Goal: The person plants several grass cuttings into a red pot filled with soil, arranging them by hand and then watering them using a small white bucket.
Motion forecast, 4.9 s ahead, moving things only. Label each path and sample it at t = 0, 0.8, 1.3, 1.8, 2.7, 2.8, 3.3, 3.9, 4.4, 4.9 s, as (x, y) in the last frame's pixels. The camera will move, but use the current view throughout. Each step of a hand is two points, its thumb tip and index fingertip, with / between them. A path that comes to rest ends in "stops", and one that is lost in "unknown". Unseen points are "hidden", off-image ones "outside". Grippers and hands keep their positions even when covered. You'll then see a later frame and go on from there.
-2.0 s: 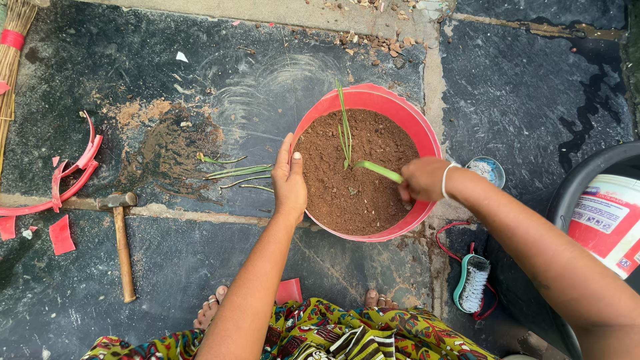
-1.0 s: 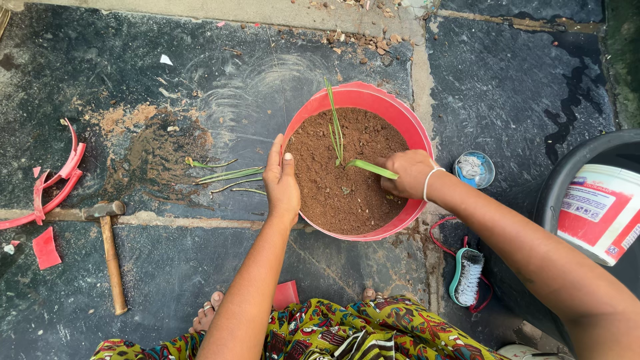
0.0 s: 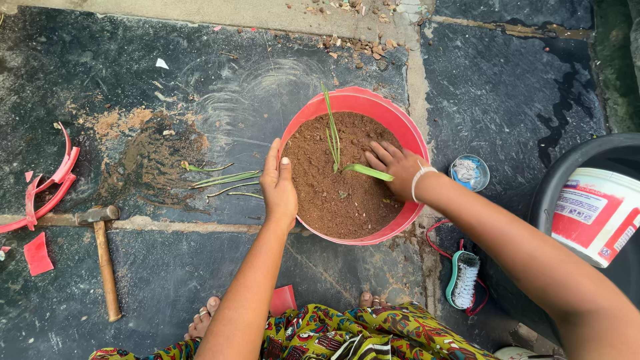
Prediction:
right hand: (387, 175)/(361, 151) (345, 220)/(331, 225) (354, 193)/(344, 187) (396, 89)/(398, 67) (316, 156)/(297, 148) (315, 157)/(295, 148) (379, 173)/(372, 168) (392, 172)/(369, 161) (388, 172)/(376, 160) (376, 201)/(373, 194)

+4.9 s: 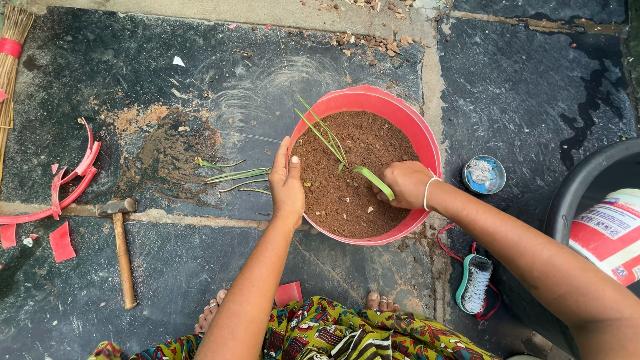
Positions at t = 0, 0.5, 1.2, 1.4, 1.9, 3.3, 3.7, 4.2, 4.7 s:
leafy grass plant: (347, 165) (347, 165) (348, 164) (349, 165) (367, 155) (355, 171) (354, 170) (359, 167) (342, 160)
left hand: (295, 158)/(288, 138) (295, 158)/(289, 137) (296, 158)/(290, 137) (296, 158)/(289, 136) (304, 159)/(289, 132) (343, 176)/(343, 173) (331, 171)/(329, 168) (367, 173)/(355, 158) (354, 163)/(353, 160)
right hand: (382, 200)/(380, 192) (380, 205)/(367, 191) (358, 177)/(350, 158) (355, 178)/(345, 168) (359, 167)/(356, 163) (364, 176)/(367, 169) (377, 167)/(367, 154) (368, 179)/(366, 167) (364, 171)/(360, 165)

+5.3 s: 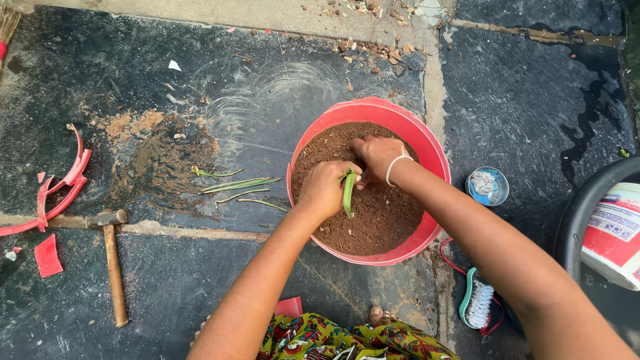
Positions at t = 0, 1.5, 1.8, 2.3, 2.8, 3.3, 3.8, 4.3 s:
left hand: (356, 178)/(360, 173) (347, 192)/(345, 163) (343, 196)/(339, 164) (352, 191)/(344, 186) (345, 192)/(344, 185) (234, 200)/(243, 189) outside/(140, 357) (234, 318)/(229, 308)
right hand: (359, 187)/(361, 154) (379, 196)/(374, 180) (368, 177)/(355, 163) (367, 185)/(363, 177) (364, 182)/(367, 180) (375, 200)/(372, 189) outside/(267, 356) outside

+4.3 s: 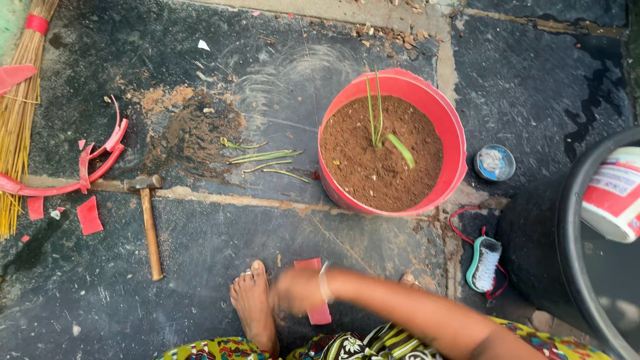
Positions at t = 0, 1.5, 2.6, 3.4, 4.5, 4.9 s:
bunch of grass cuttings: (264, 157) (264, 157) (276, 161) (293, 173) (281, 168) (291, 112)
left hand: (264, 276)/(259, 268) (286, 146)/(294, 117) (268, 169)/(262, 156) (284, 179)/(285, 173) (283, 174)/(280, 177) (298, 125)/(297, 118)
right hand: (293, 312)/(279, 311) (372, 163)/(376, 149) (380, 157)/(381, 147) (377, 153)/(382, 144) (380, 154)/(387, 147) (413, 136)/(413, 123)

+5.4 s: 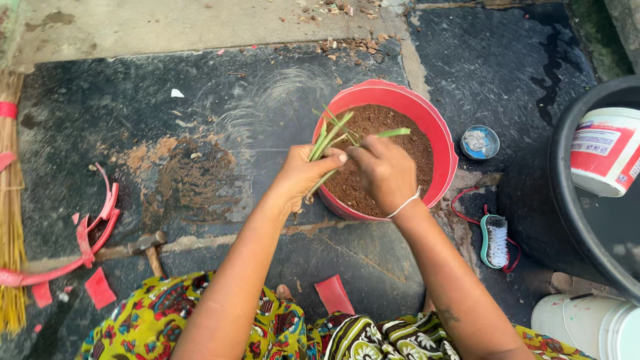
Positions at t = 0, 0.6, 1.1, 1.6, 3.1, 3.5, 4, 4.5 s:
bunch of grass cuttings: (322, 150) (319, 150) (318, 150) (319, 150) (319, 153) (337, 165) stops
thin grass cutting: (352, 141) (400, 120) (387, 134) (383, 133) (385, 134) (387, 129) stops
left hand: (341, 159)/(341, 156) (333, 164)/(328, 157) (331, 163)/(326, 156) (330, 163)/(325, 155) (335, 162)/(330, 153) (348, 168)/(355, 152) stops
right hand: (360, 158)/(350, 147) (391, 141)/(386, 132) (379, 144)/(384, 135) (379, 150)/(386, 141) (392, 154)/(392, 141) (372, 168)/(373, 166) (349, 176)/(352, 176) (356, 166)/(353, 160)

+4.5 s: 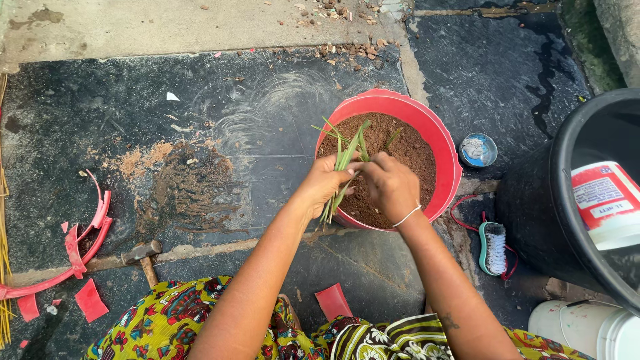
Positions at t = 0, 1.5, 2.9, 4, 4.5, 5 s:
bunch of grass cuttings: (340, 170) (328, 162) (328, 162) (336, 165) (335, 168) (329, 164)
short leafy grass cutting: (356, 170) (403, 146) (383, 137) (379, 130) stops
long grass cutting: hidden hidden hidden hidden (351, 145) (442, 122)
left hand: (353, 172)/(361, 157) (342, 159)/(347, 147) (340, 161)/(347, 148) (347, 155)/(354, 147) (347, 155)/(359, 148) (341, 159)/(349, 146)
right hand: (365, 174)/(362, 168) (391, 153)/(392, 146) (383, 158)/(386, 145) (404, 144)/(404, 140) (342, 183)/(343, 181) (414, 145)/(412, 142)

